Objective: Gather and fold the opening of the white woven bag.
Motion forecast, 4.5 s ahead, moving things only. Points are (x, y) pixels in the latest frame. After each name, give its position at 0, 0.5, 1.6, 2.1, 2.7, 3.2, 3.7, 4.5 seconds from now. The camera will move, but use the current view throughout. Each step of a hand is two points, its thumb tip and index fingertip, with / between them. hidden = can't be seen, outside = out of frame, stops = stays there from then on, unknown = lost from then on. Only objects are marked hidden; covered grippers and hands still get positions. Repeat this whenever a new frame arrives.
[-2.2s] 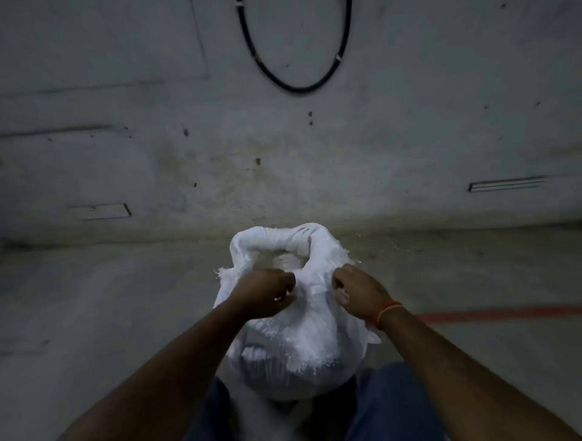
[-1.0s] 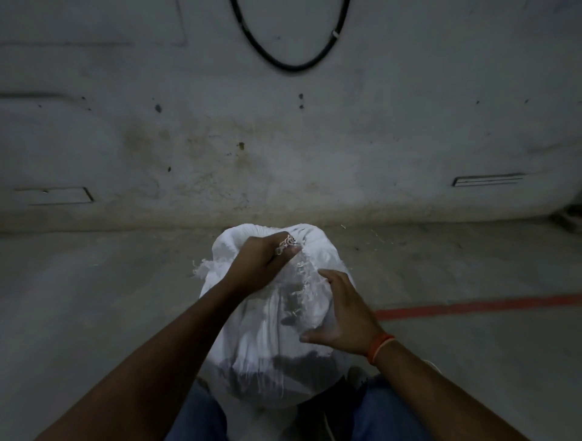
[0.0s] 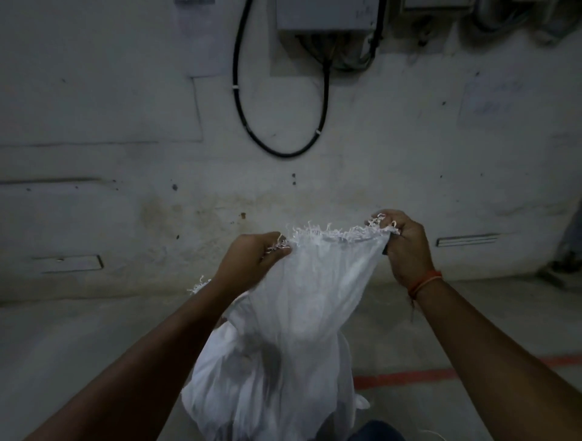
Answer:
white woven bag: (282, 341) (289, 321) (295, 320) (291, 323) (294, 313) (286, 307) (285, 299) (280, 296)
left hand: (289, 245)/(276, 257) (325, 273)/(325, 231) (316, 284)/(321, 263) (307, 276)/(300, 261) (311, 235)/(305, 239) (310, 277)/(309, 249) (287, 243)/(285, 255) (296, 267)/(296, 255)
right hand: (372, 236)/(370, 227) (338, 225)/(331, 219) (342, 254)/(328, 248) (356, 247)/(337, 243) (358, 250)/(354, 255) (326, 252)/(315, 253) (337, 248)/(327, 250) (307, 248)/(301, 241)

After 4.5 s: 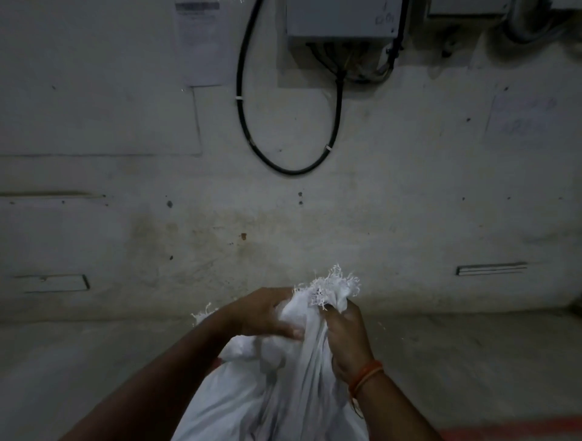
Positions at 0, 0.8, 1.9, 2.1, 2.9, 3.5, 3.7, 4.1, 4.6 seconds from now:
white woven bag: (282, 373) (287, 362) (263, 354) (262, 358) (277, 357) (274, 358) (280, 364) (283, 353) (285, 355)
left hand: (306, 332)/(304, 310) (281, 297)/(280, 302) (261, 274)/(263, 271) (293, 273)/(294, 270) (282, 292)/(289, 295) (283, 298)/(264, 270) (298, 323)/(279, 280) (292, 304)/(282, 294) (285, 312)/(281, 294)
right hand: (320, 303)/(312, 293) (342, 307)/(342, 292) (302, 286)/(291, 293) (293, 283)/(287, 282) (290, 288)/(278, 290) (282, 276)/(275, 274) (281, 277)/(275, 271) (295, 283)/(291, 277) (294, 301)/(287, 305)

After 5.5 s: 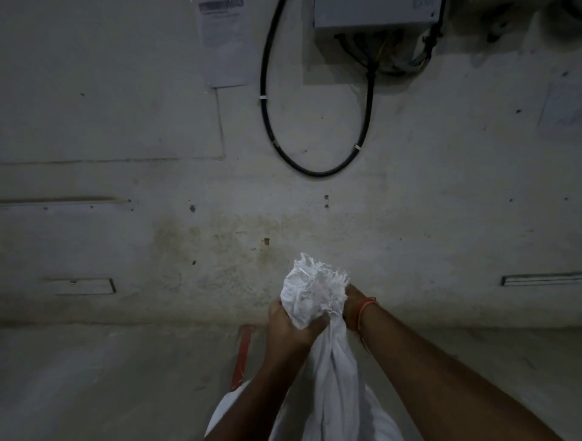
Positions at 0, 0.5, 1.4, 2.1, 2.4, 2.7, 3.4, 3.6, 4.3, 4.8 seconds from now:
white woven bag: (323, 377) (310, 370) (304, 402) (311, 422) (313, 418) (318, 435) outside outside outside outside
left hand: (329, 319)/(304, 290) (306, 297)/(290, 286) (318, 298)/(307, 289) (306, 322)/(310, 317) (306, 327)/(312, 326) (315, 334)/(323, 334) (319, 405)/(317, 387) (323, 404)/(318, 390) (316, 386)/(317, 381) (323, 422)/(311, 388)
right hand: (333, 287)/(318, 294) (328, 309)/(338, 290) (306, 309)/(304, 303) (305, 302)/(299, 321) (316, 371)/(320, 349) (312, 383)/(311, 375) (306, 375)/(302, 387) (305, 375)/(305, 378) outside/(311, 394) (311, 420)/(317, 421)

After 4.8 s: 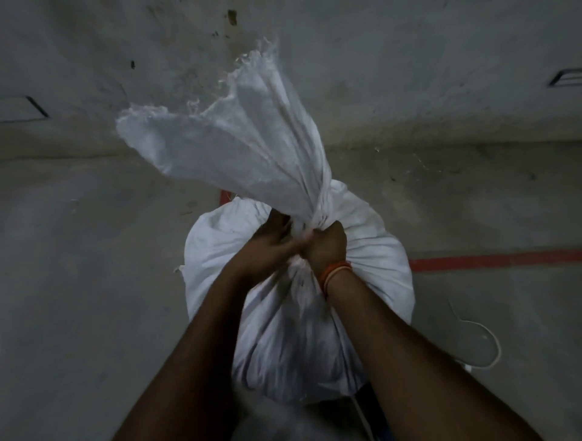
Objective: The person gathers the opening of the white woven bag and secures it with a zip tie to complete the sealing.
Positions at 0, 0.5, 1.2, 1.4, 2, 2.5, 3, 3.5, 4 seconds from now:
white woven bag: (298, 277) (299, 269) (301, 267) (302, 272) (298, 278) (295, 276) (296, 279) (286, 257) (286, 257)
left hand: (320, 233)/(303, 198) (333, 262)/(314, 240) (313, 231)/(309, 229) (320, 225)/(315, 212) (307, 241)/(301, 250) (295, 237)/(288, 239) (329, 234)/(291, 216) (398, 239)/(388, 221) (480, 328)/(479, 324)
right hand: (303, 231)/(309, 233) (287, 226)/(291, 225) (316, 234)/(315, 218) (323, 256)/(314, 236) (327, 282)/(302, 264) (303, 300)/(301, 248) (302, 275)/(307, 243) (413, 245)/(411, 223) (515, 347)/(513, 338)

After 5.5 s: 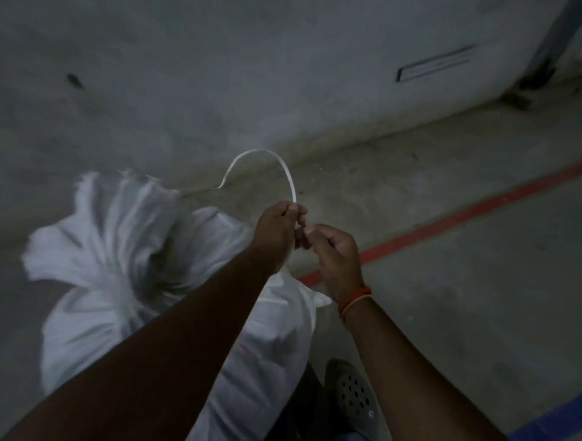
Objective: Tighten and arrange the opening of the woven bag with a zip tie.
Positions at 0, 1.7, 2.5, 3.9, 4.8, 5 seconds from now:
white woven bag: (164, 305) (153, 312) (154, 325) (131, 357) stops
white zip tie: (287, 173) (247, 224) (10, 271) (160, 296) (155, 324) (160, 319)
left hand: (293, 208)/(305, 216) (106, 271)/(126, 257) (108, 284)/(116, 268) (85, 320)/(121, 321) (87, 310)/(107, 308) (117, 310)/(122, 301)
right hand: (308, 231)/(301, 245) (241, 250)/(241, 254) (126, 304)/(111, 303) (151, 323)/(145, 295) (174, 347)/(138, 335) (177, 347)/(129, 338)

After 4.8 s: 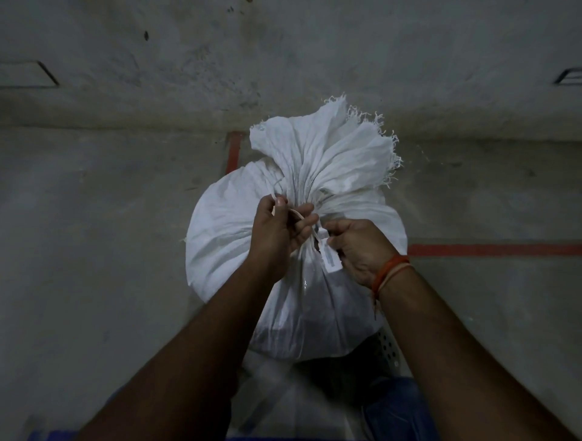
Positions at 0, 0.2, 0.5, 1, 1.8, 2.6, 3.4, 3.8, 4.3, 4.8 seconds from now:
white zip tie: (314, 227) (316, 225) (312, 227) (308, 221) stops
left hand: (279, 196)/(292, 200) (297, 205)/(302, 199) (295, 212)/(304, 214) (287, 204)/(295, 206) (289, 205)/(295, 208) (306, 223)/(308, 221) (309, 219)/(307, 217) (315, 221)/(312, 220) (308, 218)/(313, 220) (301, 215)/(307, 219)
right hand: (329, 250)/(312, 229) (328, 251)/(306, 228) (327, 249)/(308, 230) (323, 243)/(306, 222) (322, 240)/(307, 224) (324, 236)/(308, 221) (324, 225)/(315, 218) (324, 226)/(312, 216) (315, 227)/(306, 212) (314, 227)/(308, 215)

